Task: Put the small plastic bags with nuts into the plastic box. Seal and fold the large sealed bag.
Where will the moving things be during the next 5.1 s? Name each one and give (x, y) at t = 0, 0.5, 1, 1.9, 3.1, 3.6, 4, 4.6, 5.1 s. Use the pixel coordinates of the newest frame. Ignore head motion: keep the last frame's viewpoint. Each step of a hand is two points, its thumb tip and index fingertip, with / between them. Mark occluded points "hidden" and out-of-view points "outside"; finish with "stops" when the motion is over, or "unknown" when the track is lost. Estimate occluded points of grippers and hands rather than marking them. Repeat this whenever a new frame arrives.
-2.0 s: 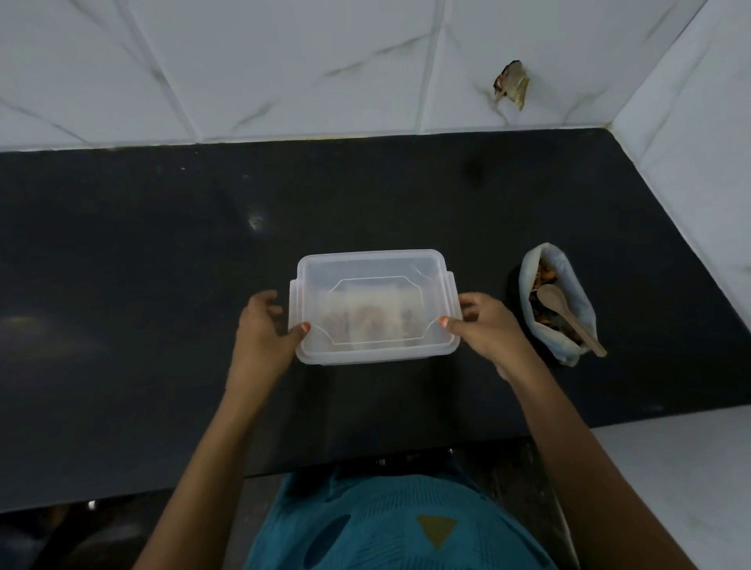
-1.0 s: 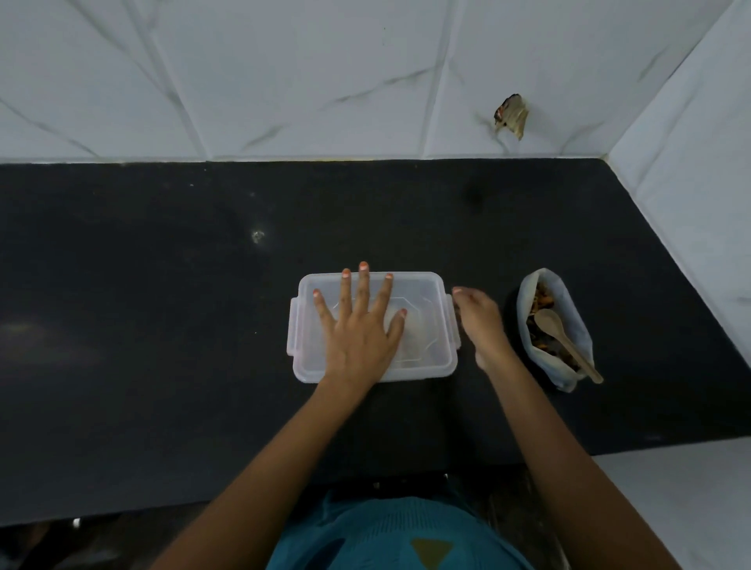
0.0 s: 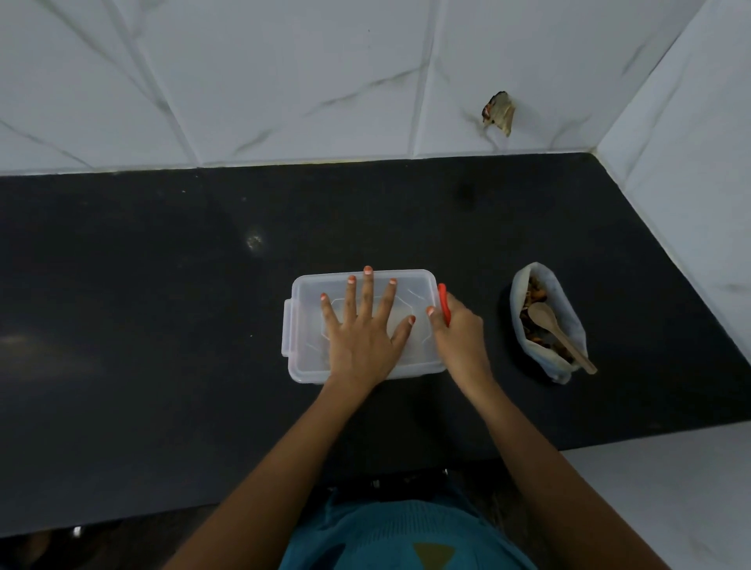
clear plastic box with lid and red latches: (366, 326) (370, 327) (369, 326) (368, 325) (344, 201) (345, 206) stops
small wooden spoon: (560, 335) (560, 335) (560, 335) (560, 335) (560, 335) (560, 335) (560, 335) (547, 333) (537, 331)
left hand: (413, 318)/(391, 272) (276, 310)/(294, 313) (292, 313)/(287, 305) (303, 311)/(285, 298) (290, 186)/(281, 187) (292, 194)/(273, 182) (340, 209)/(327, 173) (498, 308)/(482, 265) (537, 337)/(530, 298)
right hand: (430, 303)/(431, 288) (329, 322)/(346, 272) (328, 324)/(347, 273) (421, 298)/(446, 260) (386, 178)/(395, 173) (385, 185)/(407, 171) (399, 206)/(416, 177) (529, 318)/(528, 295) (566, 335)/(570, 330)

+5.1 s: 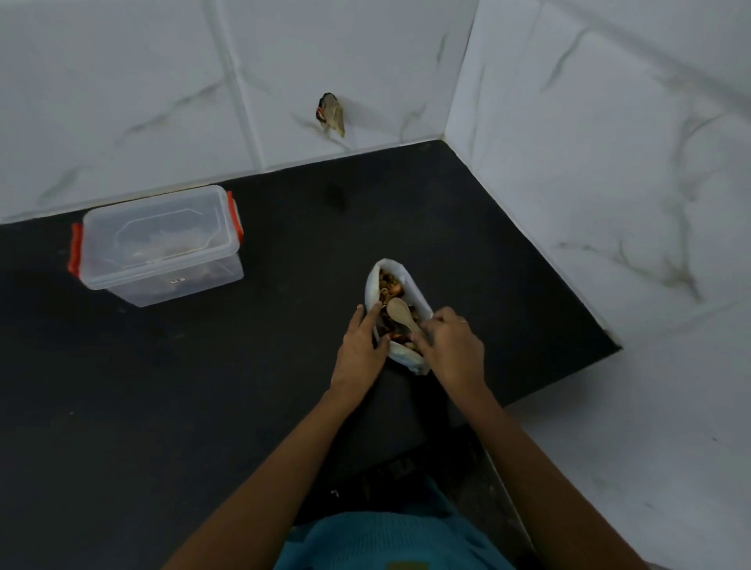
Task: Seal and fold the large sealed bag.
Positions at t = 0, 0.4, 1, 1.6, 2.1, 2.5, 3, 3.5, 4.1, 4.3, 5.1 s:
small wooden spoon: (410, 323) (420, 318) (397, 265) (318, 225) (314, 231) stops
left hand: (389, 334)/(378, 297) (384, 338)/(372, 301) (378, 329)/(374, 299) (374, 330)/(373, 303) (374, 329)/(374, 303) (375, 326)/(376, 300) (371, 255)/(372, 258) (384, 270)/(384, 272) (350, 288)/(351, 281) (333, 287)/(337, 284) (332, 307)/(335, 306)
right hand: (414, 327)/(421, 320) (430, 326)/(433, 324) (405, 273)/(396, 267) (321, 225)/(317, 220) (315, 233)/(316, 229) (345, 229)/(341, 229) (436, 328)/(435, 325) (424, 355)/(419, 355) (456, 315)/(457, 310) (449, 304)/(452, 296) (426, 304)/(427, 306)

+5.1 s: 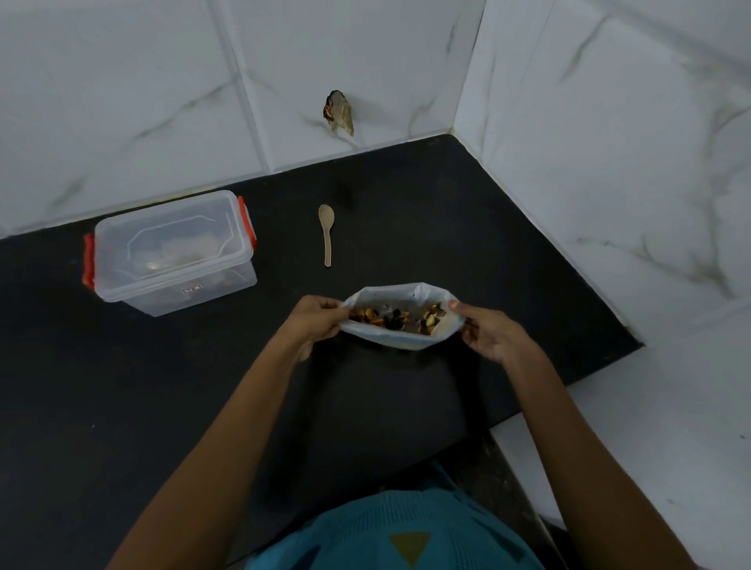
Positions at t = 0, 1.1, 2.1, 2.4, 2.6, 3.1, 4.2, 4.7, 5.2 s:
large zip bag with nuts: (401, 316) (389, 312) (412, 307) (408, 311) (406, 312) (407, 311) (404, 321) (414, 302) (412, 316)
left hand: (350, 312)/(353, 311) (341, 303)/(339, 292) (355, 300)/(365, 304) (360, 313)/(367, 310) (366, 306)/(369, 308) (342, 300)/(337, 290) (352, 290)/(358, 284) (367, 306)/(369, 290) (367, 312)/(363, 310)
right hand: (444, 306)/(445, 308) (447, 301)/(448, 293) (468, 284)/(456, 290) (462, 297)/(455, 297) (454, 304)/(454, 304) (467, 303)/(475, 299) (458, 302)/(463, 296) (460, 319)/(464, 296) (455, 317)/(460, 305)

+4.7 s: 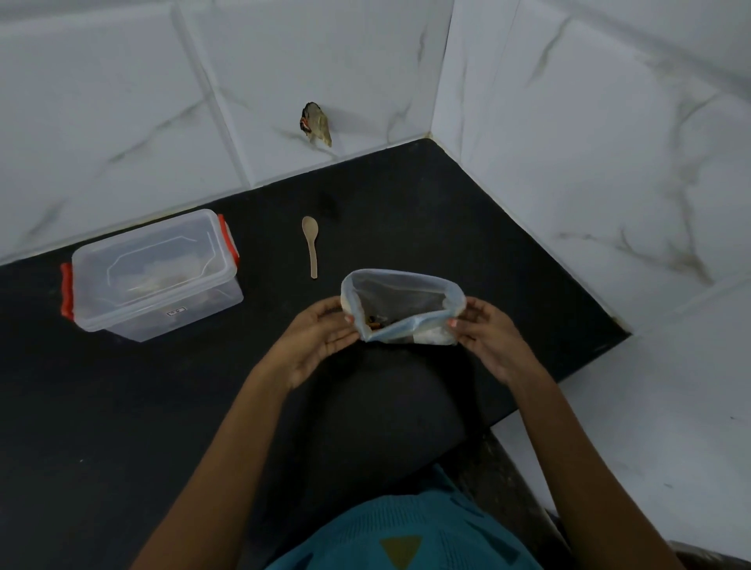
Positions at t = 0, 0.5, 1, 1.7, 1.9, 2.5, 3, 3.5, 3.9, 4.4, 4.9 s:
large zip bag with nuts: (402, 309) (401, 323) (402, 323) (405, 324) (404, 319) (399, 325) (401, 321) (408, 317) (406, 311) (408, 320) (411, 315)
left hand: (354, 317)/(356, 300) (355, 322)/(351, 321) (357, 319)/(351, 313) (344, 318)/(354, 316) (345, 315)/(353, 311) (327, 295)/(332, 291) (331, 292)/(332, 285) (344, 297)/(345, 301) (344, 291)/(358, 292) (347, 300)/(352, 287) (335, 276)/(348, 276)
right hand: (449, 323)/(452, 299) (444, 321)/(448, 309) (454, 315)/(459, 300) (465, 313)/(457, 314) (465, 304)/(458, 307) (466, 312)/(462, 304) (475, 296)/(461, 295) (464, 295)/(462, 293) (475, 292)/(458, 289) (463, 313)/(460, 304) (484, 290)/(480, 282)

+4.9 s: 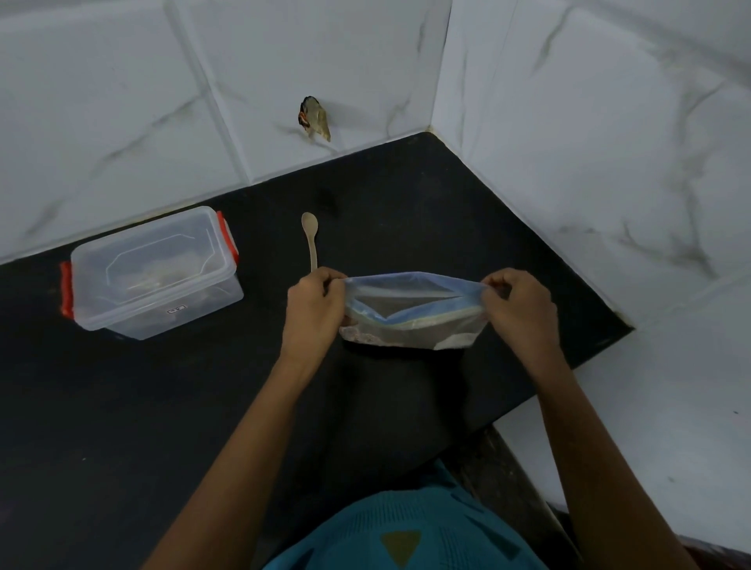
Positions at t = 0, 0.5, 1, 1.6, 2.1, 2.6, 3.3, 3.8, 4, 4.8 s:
large zip bag with nuts: (412, 311) (396, 317) (398, 313) (403, 288) (396, 278) (392, 297) (398, 312) stops
left hand: (335, 273)/(348, 273) (318, 275)/(316, 273) (322, 270)/(325, 267) (316, 267)/(321, 251) (319, 259)/(319, 244) (324, 275)/(323, 254) (323, 301)/(346, 291) (317, 278)/(318, 268) (319, 278)/(320, 270) (321, 266)/(317, 266)
right hand: (485, 286)/(481, 278) (470, 294)/(469, 290) (476, 285)/(465, 279) (498, 275)/(487, 254) (490, 267)/(476, 253) (474, 290)/(473, 268) (475, 298)/(469, 277) (484, 280)/(485, 266) (490, 276)/(489, 271) (491, 282)/(497, 282)

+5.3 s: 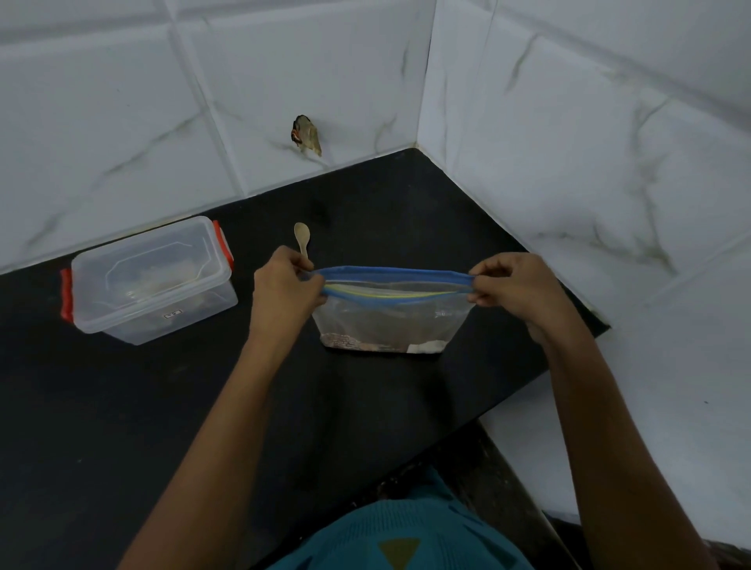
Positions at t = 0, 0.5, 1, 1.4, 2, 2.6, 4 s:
large zip bag with nuts: (390, 310) (396, 309) (388, 309) (379, 305) (338, 324) (325, 325) (321, 321)
left hand: (319, 271)/(313, 255) (319, 266)/(332, 264) (309, 270)/(318, 260) (296, 258)/(300, 244) (256, 290)/(251, 273) (414, 280)/(409, 266) (417, 278)/(417, 267)
right hand: (469, 281)/(467, 273) (492, 261)/(478, 260) (442, 304)/(445, 269) (455, 259)/(446, 257) (408, 279)/(398, 290) (426, 289)/(426, 281) (430, 281)/(426, 275)

